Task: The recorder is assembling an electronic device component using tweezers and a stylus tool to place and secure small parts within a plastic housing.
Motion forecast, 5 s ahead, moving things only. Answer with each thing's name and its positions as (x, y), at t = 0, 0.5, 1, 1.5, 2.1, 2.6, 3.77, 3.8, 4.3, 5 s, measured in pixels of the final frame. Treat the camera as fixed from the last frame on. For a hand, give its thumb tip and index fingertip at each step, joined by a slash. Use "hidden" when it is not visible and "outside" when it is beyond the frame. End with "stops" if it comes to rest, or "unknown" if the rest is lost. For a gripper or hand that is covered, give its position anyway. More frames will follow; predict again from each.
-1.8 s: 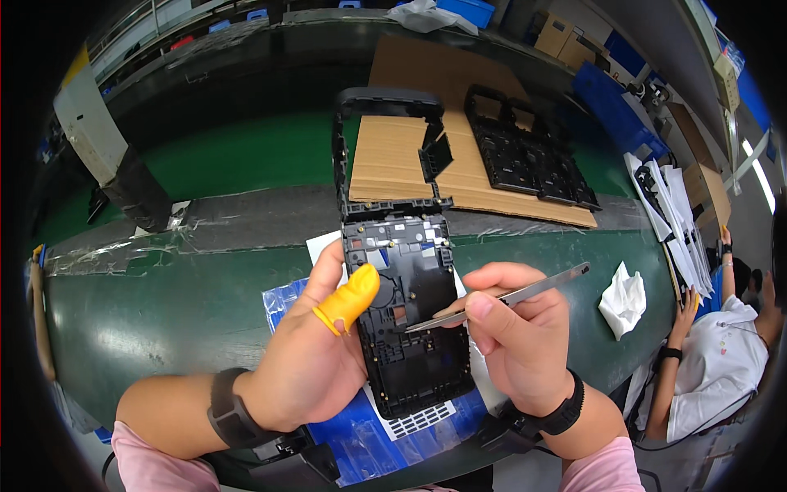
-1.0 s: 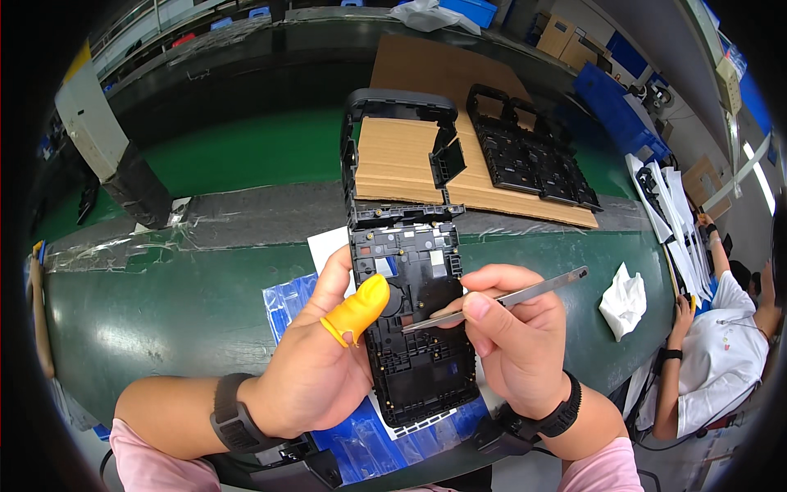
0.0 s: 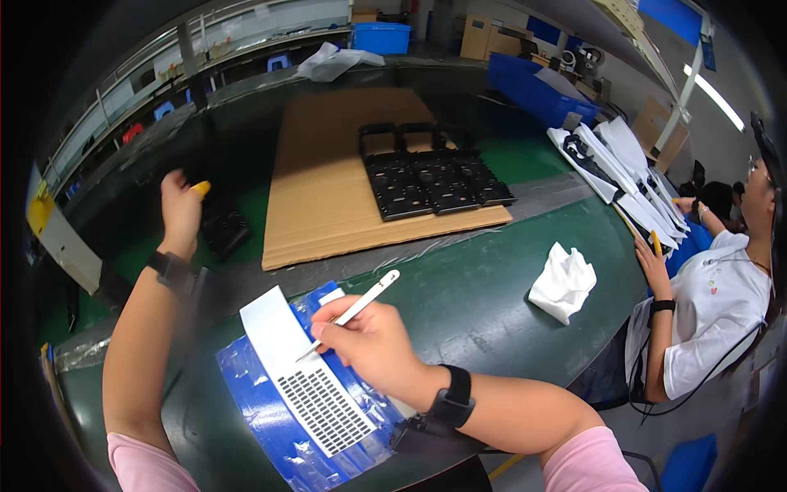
metal tweezers: (349, 315) (350, 314) (351, 316) (341, 326) (353, 326) (349, 331) (352, 335) (346, 339) (348, 330) (353, 327)
black plastic housing: (392, 177) (376, 184) (256, 281) (227, 285) (244, 308) (240, 315) (206, 283) (204, 282) (214, 289) (242, 322)
left hand: (205, 187)/(200, 174) (352, 183)/(342, 184) (232, 272)/(252, 269) (213, 273)/(240, 267) (239, 308)/(260, 286) (241, 317)/(262, 294) (250, 311)/(222, 253) (246, 308)/(221, 253) (211, 281)/(227, 256) (260, 329)/(273, 293)
right hand: (320, 327)/(317, 320) (321, 329)/(319, 325) (321, 333)/(320, 327) (319, 338)/(316, 331) (335, 332)/(329, 315) (329, 338)/(323, 322) (327, 348)/(322, 333) (325, 348)/(321, 334) (323, 343)/(318, 332) (336, 333)/(330, 312)

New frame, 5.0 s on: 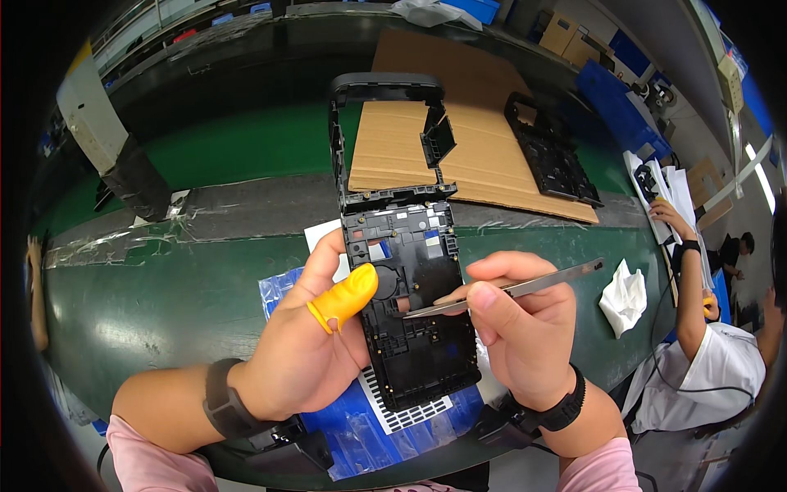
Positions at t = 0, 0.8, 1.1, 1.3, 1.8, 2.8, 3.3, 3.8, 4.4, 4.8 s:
metal tweezers: (504, 292) (497, 292) (521, 274) (495, 280) (437, 273) (456, 285) (441, 291) (504, 294) (494, 298) (490, 297)
black plastic housing: (406, 258) (402, 264) (383, 208) (339, 123) (339, 123) (339, 123) (339, 123) (339, 123) (339, 123) hidden
black plastic housing: (542, 154) (542, 154) (542, 154) (542, 154) (537, 152) (404, 96) (328, 172) (366, 220) (391, 241) (383, 231)
left hand: (366, 269)/(381, 222) (397, 312)/(382, 233) (339, 224)/(339, 186) (271, 92)/(270, 90) (506, 139)/(493, 143) (361, 113)/(372, 100) (327, 190)/(337, 162) (347, 227)/(369, 196) (369, 258)/(386, 223) unknown
right hand: (479, 295)/(472, 266) (463, 294)/(461, 269) (488, 279)/(480, 254) (453, 289)/(446, 272) (408, 284)/(405, 282) (416, 299)/(413, 292) (403, 302)/(399, 289) (476, 301)/(473, 276) (471, 310)/(466, 277) (466, 309)/(461, 277)

